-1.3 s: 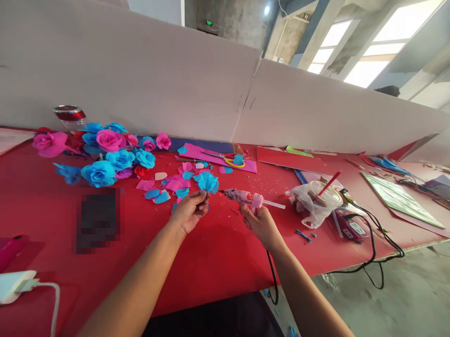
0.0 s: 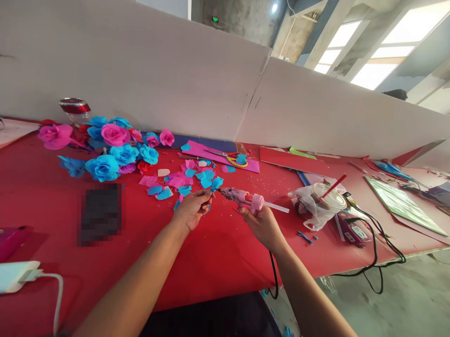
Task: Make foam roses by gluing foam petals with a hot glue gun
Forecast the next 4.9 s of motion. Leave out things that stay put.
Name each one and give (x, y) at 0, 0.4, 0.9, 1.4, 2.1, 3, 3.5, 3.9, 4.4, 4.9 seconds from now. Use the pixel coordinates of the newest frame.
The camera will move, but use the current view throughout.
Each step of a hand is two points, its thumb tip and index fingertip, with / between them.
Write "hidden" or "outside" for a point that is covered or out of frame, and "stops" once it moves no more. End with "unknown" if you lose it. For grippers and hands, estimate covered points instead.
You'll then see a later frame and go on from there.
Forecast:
pink hot glue gun: (247, 200) (242, 204) (258, 193) (246, 201) (242, 195) (240, 200) (254, 191) (259, 195) stops
partly made blue foam rose: (217, 184) (216, 185) (218, 185) (216, 182) (215, 184) (215, 180) (205, 179) (191, 173) (167, 162) (152, 162)
left hand: (216, 191)/(211, 196) (216, 191)/(212, 196) (214, 195)/(213, 197) (211, 192)/(212, 195) (212, 190)/(212, 196) (208, 189)/(208, 196) (206, 184)/(207, 184) (199, 181)/(196, 183) (168, 172)/(169, 181) (161, 172)/(165, 173)
right hand: (238, 206)/(237, 207) (233, 211)/(237, 210) (245, 197)/(242, 200) (236, 207)/(233, 202) (232, 201)/(237, 206) (228, 207)/(236, 212) (270, 201)/(261, 196) (212, 188)/(206, 186) (206, 187)/(203, 183) (202, 189)/(199, 190)

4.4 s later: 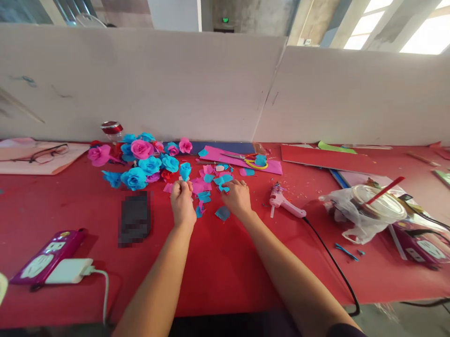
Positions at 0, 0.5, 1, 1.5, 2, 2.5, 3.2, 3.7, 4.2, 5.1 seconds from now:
partly made blue foam rose: (185, 171) (172, 172) (173, 178) (193, 184) (206, 177) (213, 177) (206, 180) (201, 177) (208, 180) (202, 180)
blue foam petal: hidden hidden hidden (219, 190) (228, 189) (231, 183) (223, 196) (221, 192) (223, 195) (222, 187)
left hand: (187, 181)/(188, 189) (180, 180)/(184, 181) (182, 178)/(187, 184) (213, 186)/(210, 189) (215, 190)/(211, 187) (218, 189)/(218, 194) (221, 189)/(220, 192) (223, 195)/(217, 185) (225, 198)/(220, 191) (221, 190)/(219, 190)
right hand: (224, 192)/(221, 188) (220, 194)/(218, 195) (227, 175)/(227, 173) (220, 194)/(221, 185) (229, 185)/(227, 184) (231, 182)/(230, 181) (230, 198)/(230, 199) (224, 192)/(226, 190) (223, 190)/(223, 195) (227, 184)/(224, 186)

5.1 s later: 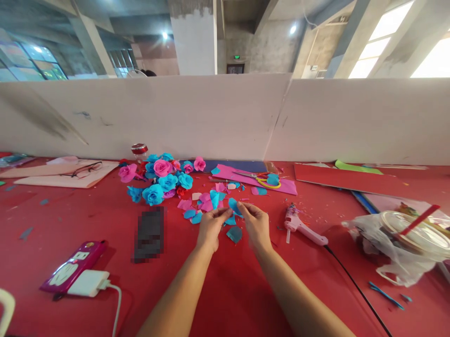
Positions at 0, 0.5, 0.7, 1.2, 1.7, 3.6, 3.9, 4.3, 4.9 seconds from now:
pink hot glue gun: (298, 224) (298, 224) (298, 224) (298, 224) (298, 224) (297, 241) (285, 248) (281, 248) (284, 239)
partly made blue foam rose: (215, 198) (216, 200) (215, 199) (214, 199) (207, 196) (244, 215) (247, 217) (249, 220) (251, 220)
blue foam petal: (235, 206) (233, 207) (232, 208) (230, 208) (242, 209) (251, 239) (251, 239) (250, 238) (249, 236)
left hand: (233, 210)/(232, 209) (232, 212)/(231, 211) (231, 209)/(231, 209) (228, 211)/(225, 217) (223, 209)/(220, 201) (248, 239)/(247, 238) (247, 239)/(245, 239) stops
right hand: (239, 203)/(236, 205) (237, 205)/(233, 210) (236, 206)/(232, 209) (233, 208)/(232, 210) (246, 204)/(238, 204) (296, 250)/(303, 257) (283, 259)/(302, 276) (279, 258)/(293, 272) (280, 248)/(297, 264)

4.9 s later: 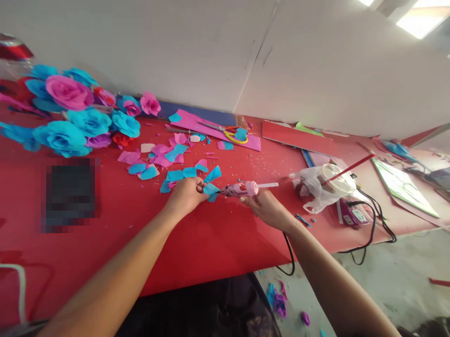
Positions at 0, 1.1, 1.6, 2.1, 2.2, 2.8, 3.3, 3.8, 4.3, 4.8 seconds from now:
pink hot glue gun: (243, 190) (264, 178) stops
partly made blue foam rose: (213, 174) (202, 166) (187, 140) (195, 146) (197, 148) (200, 151) (205, 154) (202, 154) (184, 138) (201, 148)
blue foam petal: (210, 189) (205, 179) (207, 152) (212, 155) (213, 155) (214, 155) (214, 156) (207, 157) hidden hidden
left hand: (207, 195)/(203, 193) (207, 188)/(204, 180) (192, 155)/(189, 167) (200, 162)/(198, 168) (203, 163)/(200, 170) (203, 166)/(203, 167) (201, 167)/(204, 166) (198, 167)/(202, 169) (190, 155)/(193, 161) (200, 162)/(201, 169)
right hand: (239, 198)/(251, 209) (208, 181)/(206, 183) (216, 152)/(213, 159) (221, 154)/(216, 162) (220, 154)/(216, 162) (220, 155)/(214, 160) (217, 161)/(214, 160) (216, 171)/(213, 157) (225, 165)/(223, 164) (218, 163)/(213, 149)

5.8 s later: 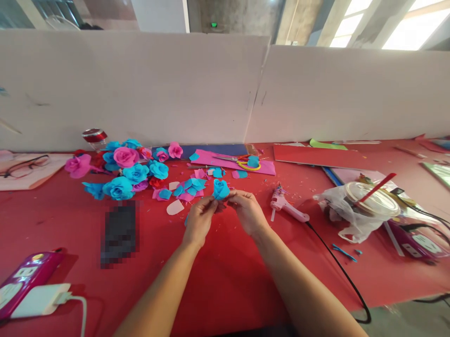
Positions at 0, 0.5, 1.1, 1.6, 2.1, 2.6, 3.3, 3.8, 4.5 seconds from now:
left hand: (219, 200)/(222, 204) (215, 200)/(220, 198) (209, 205)/(217, 198) (205, 205)/(213, 198) (215, 201)/(221, 199) (216, 200)/(222, 201) (215, 200)/(220, 198) (215, 203)/(222, 202) (220, 202)/(225, 204)
right hand: (232, 200)/(225, 200) (222, 202)/(217, 199) (222, 202)/(214, 200) (221, 210)/(209, 197) (223, 199)/(222, 196) (229, 199)/(224, 195) (224, 198)/(226, 198) (222, 203)/(216, 200) (220, 200)/(221, 200)

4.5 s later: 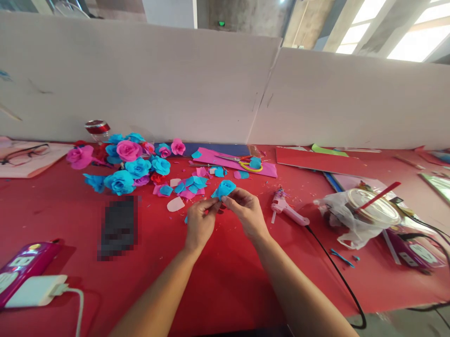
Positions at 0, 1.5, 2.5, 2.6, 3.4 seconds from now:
partly made blue foam rose: (224, 190) (228, 196) (218, 190) (219, 189) (213, 183)
left hand: (222, 201)/(227, 204) (223, 203)/(226, 194) (225, 203)/(227, 198) (225, 203)/(226, 196) (214, 196)/(213, 195)
right hand: (223, 199)/(224, 199) (223, 203)/(223, 201) (222, 200)/(222, 197) (222, 200)/(223, 196) (293, 218)/(289, 212)

